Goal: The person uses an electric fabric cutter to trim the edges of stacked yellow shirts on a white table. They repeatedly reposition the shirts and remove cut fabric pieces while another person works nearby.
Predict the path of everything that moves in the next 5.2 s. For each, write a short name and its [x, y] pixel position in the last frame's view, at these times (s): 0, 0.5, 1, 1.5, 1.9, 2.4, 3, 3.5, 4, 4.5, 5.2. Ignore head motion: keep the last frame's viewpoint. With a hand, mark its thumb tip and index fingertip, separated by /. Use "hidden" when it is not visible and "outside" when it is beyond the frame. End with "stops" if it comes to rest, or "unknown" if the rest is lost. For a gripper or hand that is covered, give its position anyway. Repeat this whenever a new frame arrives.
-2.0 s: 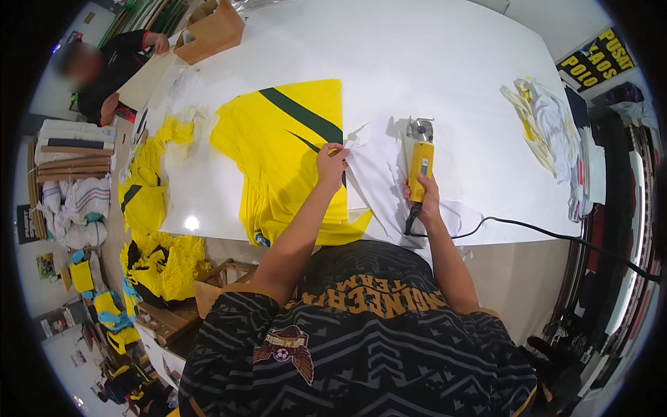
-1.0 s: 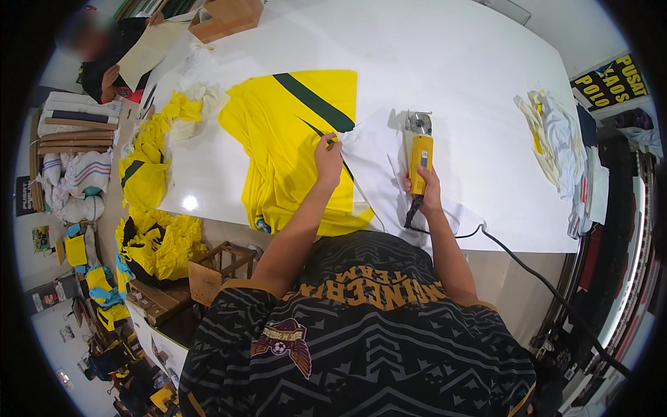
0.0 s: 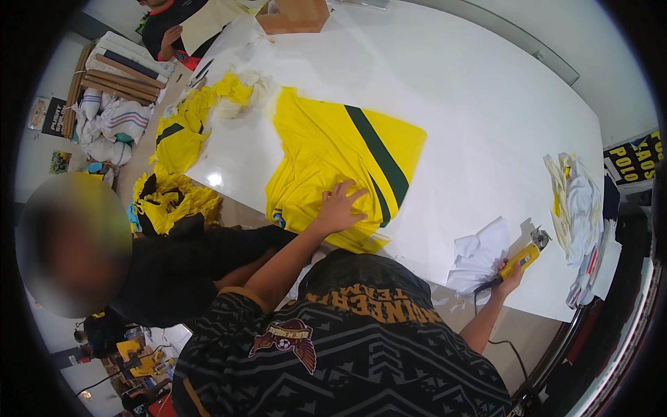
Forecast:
yellow electric fabric cutter: [523, 259] [521, 258] [518, 251] [519, 254] [521, 253] [522, 254] [524, 254] [526, 253] [463, 197] [404, 216] [440, 231]
stack of yellow shirt panels with green stripes: [339, 167] [358, 184] [384, 125] [325, 111] [324, 123] [329, 129] [357, 168] [315, 132] [306, 132] stops
left hand: [364, 216]/[361, 190] [390, 201]/[393, 187] [390, 127]/[374, 109] [327, 183]/[310, 157] [360, 178]/[352, 147] [361, 173]/[358, 152] [408, 227]/[426, 213] [352, 138]/[336, 123] [215, 207]/[213, 206] [198, 224]/[197, 222] [341, 210]/[336, 187]
right hand: [518, 260]/[516, 257] [518, 261]/[511, 257] [517, 258]/[510, 254] [516, 260]/[509, 256] [518, 258]/[512, 254] [520, 258]/[512, 254] [523, 258]/[516, 255] [524, 254]/[517, 252] [464, 210]/[457, 205] [414, 237]/[407, 215] [433, 249]/[440, 236]

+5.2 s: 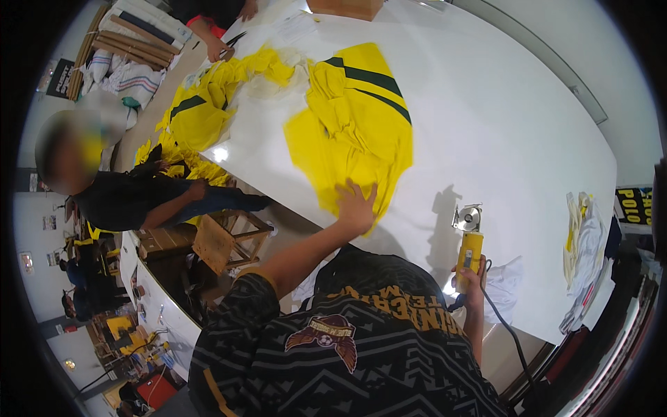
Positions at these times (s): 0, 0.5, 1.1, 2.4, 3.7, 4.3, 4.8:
yellow electric fabric cutter: [470, 251] [461, 249] [437, 239] [432, 216] [449, 156] [454, 126] [464, 140]
stack of yellow shirt panels with green stripes: [352, 130] [354, 149] [362, 160] [375, 166] [375, 166] [377, 166] [362, 163]
left hand: [374, 214]/[371, 189] [398, 201]/[401, 183] [407, 203]/[398, 200] [410, 211]/[412, 206] [409, 216]/[410, 211] [407, 219]/[408, 214] [344, 220]/[343, 220]
right hand: [462, 268]/[468, 255] [450, 268]/[464, 255] [427, 257]/[447, 242] [418, 232]/[439, 223] [435, 172]/[455, 166] [443, 138]/[463, 134] [452, 153]/[471, 149]

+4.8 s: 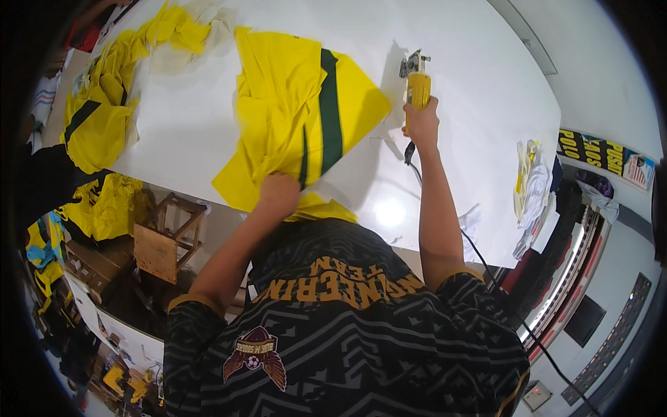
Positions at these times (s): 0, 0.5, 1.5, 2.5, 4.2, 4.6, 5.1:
yellow electric fabric cutter: [418, 92] [418, 183] [399, 199] [396, 181] [437, 160] [435, 155] [435, 153]
stack of yellow shirt panels with green stripes: [294, 120] [284, 125] [288, 130] [290, 130] [271, 126] stops
left hand: [294, 195]/[291, 195] [360, 162]/[361, 136] [343, 189]/[353, 170] [345, 188]/[354, 170] [310, 145]/[312, 120] [345, 181]/[359, 159] [346, 174]/[355, 151]
right hand: [406, 107]/[424, 100] [408, 200]/[425, 186] [396, 220]/[412, 195] [391, 204]/[406, 183] [432, 171]/[436, 170] [428, 165]/[436, 168] [428, 163]/[435, 166]

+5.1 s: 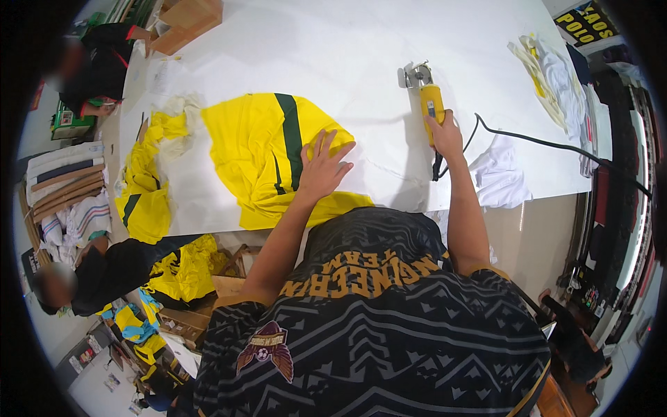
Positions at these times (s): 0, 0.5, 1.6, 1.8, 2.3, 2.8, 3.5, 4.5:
yellow electric fabric cutter: [431, 104] [429, 108] [442, 84] [442, 84] [454, 89] stops
stack of yellow shirt panels with green stripes: [275, 156] [289, 182] [141, 199] stops
white fabric offcut: [500, 174] [500, 174] [500, 174] [500, 174] [500, 174] [522, 224] hidden hidden
large yellow and white printed fabric sheet: [542, 81] [542, 81] [542, 81] [542, 81] [542, 81] [542, 81] [542, 81] [515, 48]
left hand: [351, 165]/[348, 141] [303, 222]/[300, 195] [299, 175]/[265, 169] [298, 176]/[265, 170] [289, 176]/[258, 170] unknown
right hand: [426, 116]/[441, 117] [433, 114]/[444, 112] [453, 102]/[467, 92] [449, 101]/[462, 84] [348, 157]/[350, 127] [508, 205]/[519, 210] [502, 141]/[517, 136] [543, 26]/[539, 18]

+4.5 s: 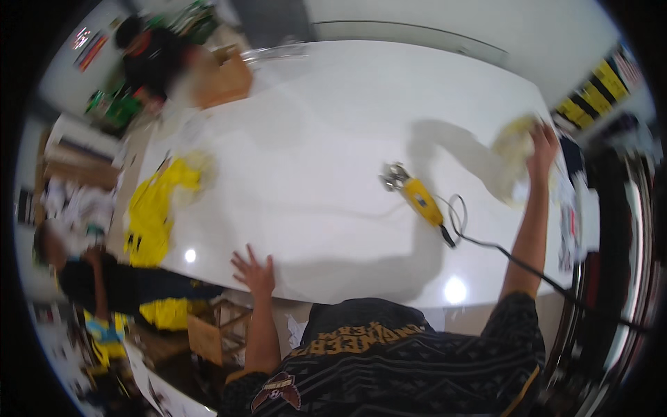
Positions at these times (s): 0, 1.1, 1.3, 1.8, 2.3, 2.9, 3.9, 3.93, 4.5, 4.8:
yellow electric fabric cutter: [420, 199] [433, 197] [438, 214] [492, 255] [481, 262] stops
large yellow and white printed fabric sheet: [517, 156] [362, 148] [361, 152] [309, 202] [307, 201] [317, 202] [316, 210] [317, 208] [322, 222] [273, 269]
left hand: [279, 250]/[256, 237] [351, 228]/[345, 199] [343, 235]/[340, 211] [254, 238]/[251, 243] [251, 241]/[246, 243] [326, 236]/[321, 235] [320, 257]/[309, 249] [329, 263]/[317, 253] [247, 223]/[249, 217] [175, 276]/[179, 277]
right hand: [549, 129]/[547, 121] [450, 192]/[465, 187] [452, 216]/[465, 221] [497, 250]/[501, 263] [448, 234]/[467, 226] [331, 238]/[332, 234] [340, 254]/[341, 243] [338, 256]/[338, 244] [390, 214]/[388, 221] [471, 336]/[472, 305]

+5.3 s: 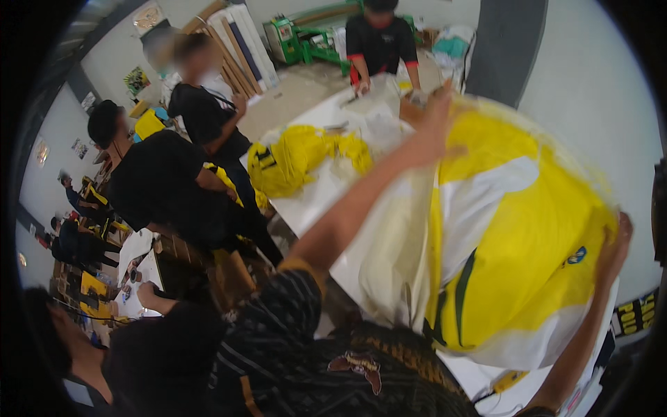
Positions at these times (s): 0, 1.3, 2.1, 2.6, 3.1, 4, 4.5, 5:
large yellow and white printed fabric sheet: [490, 235] [438, 269] [448, 279] [467, 293] [465, 271] [498, 230] [491, 239] [484, 255]
left hand: [466, 156]/[470, 115] [331, 222]/[328, 208] [401, 318]/[401, 317] [351, 220]/[351, 208] [350, 155]/[349, 150] [376, 222]/[378, 214] [403, 270]/[398, 243] [373, 293]/[360, 263]
right hand: [608, 234]/[618, 219] [537, 326]/[540, 318] [467, 312]/[461, 301] [530, 367]/[532, 351] [604, 338]/[606, 325] [594, 352]/[593, 345] [506, 366]/[516, 374] [504, 385]/[497, 381]

